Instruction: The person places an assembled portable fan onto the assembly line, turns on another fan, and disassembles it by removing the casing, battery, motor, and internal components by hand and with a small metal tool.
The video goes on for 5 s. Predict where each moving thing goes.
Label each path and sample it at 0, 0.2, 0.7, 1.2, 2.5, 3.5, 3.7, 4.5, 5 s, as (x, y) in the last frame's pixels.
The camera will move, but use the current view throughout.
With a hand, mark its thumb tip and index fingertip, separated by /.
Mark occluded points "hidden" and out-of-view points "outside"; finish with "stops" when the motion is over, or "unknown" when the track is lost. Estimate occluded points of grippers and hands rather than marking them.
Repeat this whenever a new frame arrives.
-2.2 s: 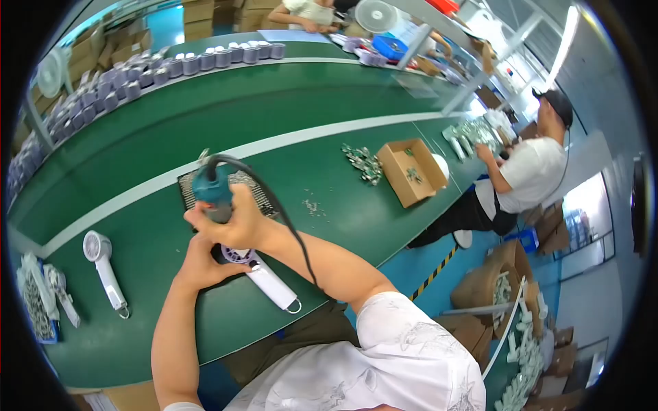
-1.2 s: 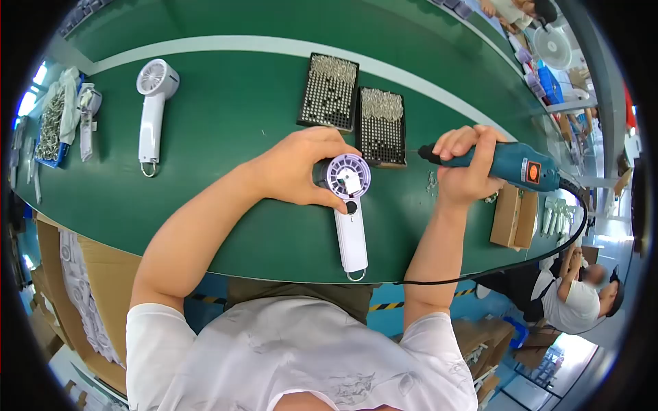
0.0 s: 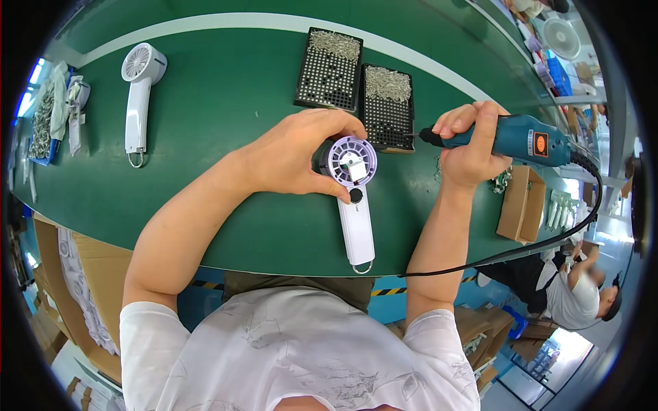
teal electric screwdriver: (499, 139) (501, 141) (519, 190) (503, 148) (498, 124) (507, 134) (514, 142) (437, 46) (424, 42)
left hand: (345, 196)/(363, 134) (344, 197)/(360, 146) (342, 198)/(355, 154) (345, 202)/(358, 146) (379, 139)/(394, 133) (386, 136)/(390, 129) (376, 125)/(393, 120) (330, 188)/(345, 136) (329, 188)/(344, 136)
right hand: (488, 103)/(476, 104) (494, 107)/(483, 104) (535, 165)/(519, 144) (499, 113)/(488, 107) (475, 90)/(469, 92) (489, 97)/(482, 97) (503, 105)/(495, 103) (402, 10)/(394, 14) (388, 11)/(382, 15)

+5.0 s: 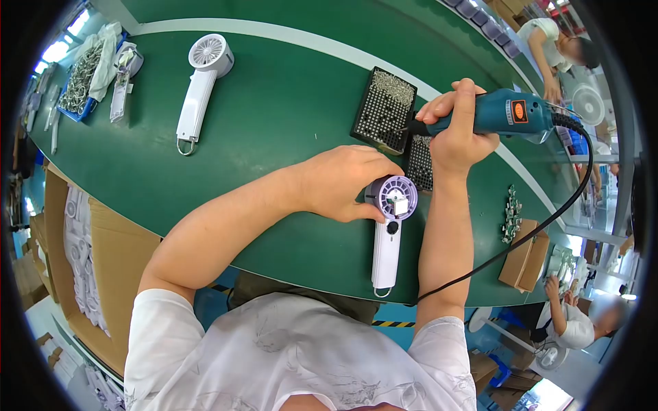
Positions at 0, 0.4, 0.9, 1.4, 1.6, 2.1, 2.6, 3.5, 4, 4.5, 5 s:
teal electric screwdriver: (483, 115) (482, 114) (480, 121) (481, 105) (483, 101) (501, 115) (535, 217) (507, 211) (499, 216) (500, 205) (498, 309)
left hand: (378, 218)/(400, 177) (377, 218)/(399, 177) (374, 218)/(399, 176) (374, 218)/(402, 175) (376, 218)/(409, 187) (375, 216)/(400, 197) (377, 216)/(396, 196) (379, 215)/(397, 194) (378, 216)/(397, 192) (383, 221)/(402, 196) (380, 220)/(405, 174)
right hand: (462, 83)/(455, 82) (463, 82)/(455, 83) (445, 89)/(444, 90) (451, 76)/(446, 81) (455, 70)/(448, 76) (481, 79)/(470, 84) (547, 187)/(530, 176) (486, 175)/(481, 172) (461, 179)/(469, 179) (456, 186)/(463, 185) (488, 283)/(510, 281)

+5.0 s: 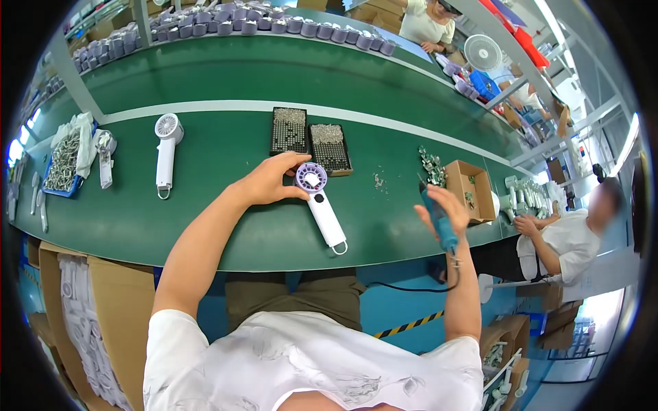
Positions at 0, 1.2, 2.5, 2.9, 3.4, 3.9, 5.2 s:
teal electric screwdriver: (440, 219) hidden (424, 210) stops
white and purple handheld fan: (320, 200) (323, 186) (327, 121) (326, 121) (328, 121) (332, 122) (304, 132)
left hand: (306, 196)/(310, 160) (308, 177)/(296, 164) (236, 125)/(247, 125) (235, 125)/(248, 129) (237, 126)/(251, 132) unknown
right hand: (419, 206)/(431, 190) (396, 193)/(393, 181) (329, 125)/(321, 120) (328, 126)/(321, 120) (331, 126)/(323, 120) (333, 126)/(327, 120) (294, 154)/(302, 136)

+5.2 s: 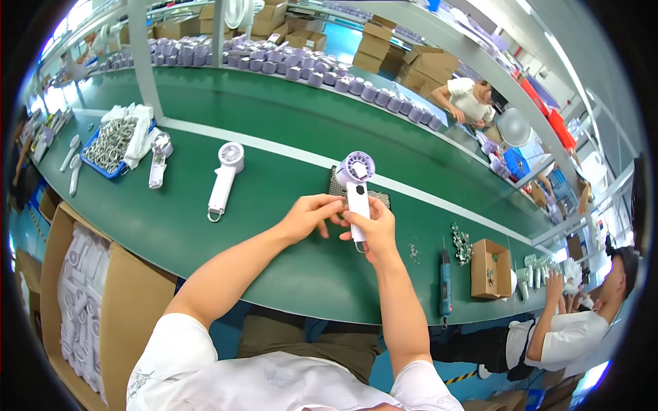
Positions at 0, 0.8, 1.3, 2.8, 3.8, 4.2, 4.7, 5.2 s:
white and purple handheld fan: (358, 193) (334, 186) (339, 197) (333, 223) (334, 228) (339, 242) (340, 244) (352, 239)
left hand: (336, 201)/(343, 202) (329, 193)/(341, 193) (340, 209)/(335, 197) (340, 253)/(361, 219) (340, 261)/(362, 229) (343, 272)/(367, 244) (342, 275)/(368, 248) (352, 271)/(370, 241)
right hand: (346, 211)/(354, 196) (344, 206)/(327, 201) (335, 225)/(328, 217) (348, 246)/(359, 229) (349, 253)/(360, 237) (354, 265)/(364, 251) (352, 268)/(363, 255) (359, 274)/(376, 254)

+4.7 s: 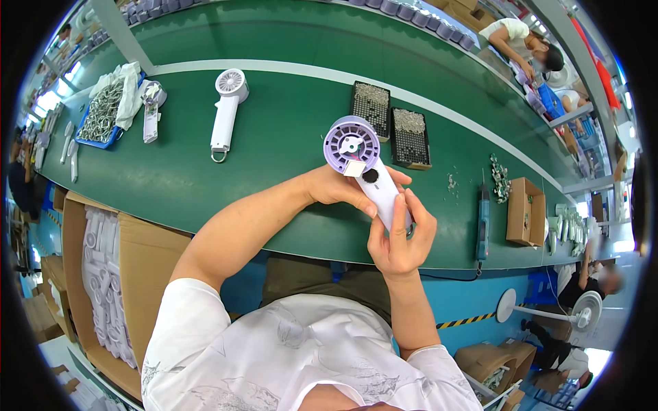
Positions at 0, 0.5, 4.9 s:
white and purple handheld fan: (371, 177) (386, 170) (478, 50)
left hand: (374, 217)/(405, 182) (386, 211)/(406, 172) (432, 218)/(431, 223)
right hand: (386, 206)/(400, 192) (394, 213)/(415, 190) (477, 59)/(477, 60)

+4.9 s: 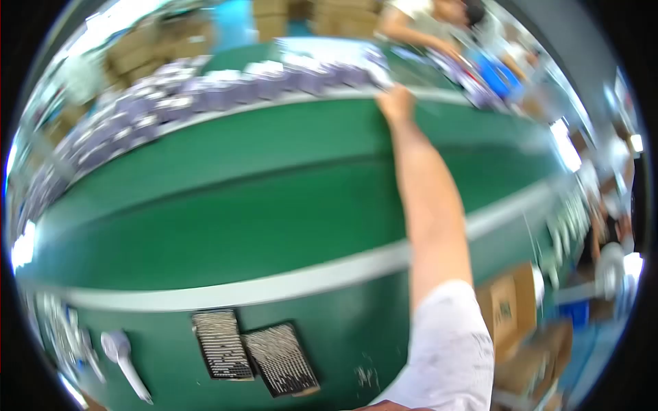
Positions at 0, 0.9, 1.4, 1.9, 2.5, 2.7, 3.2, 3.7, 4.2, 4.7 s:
right hand: (384, 94)/(385, 93) outside outside unknown

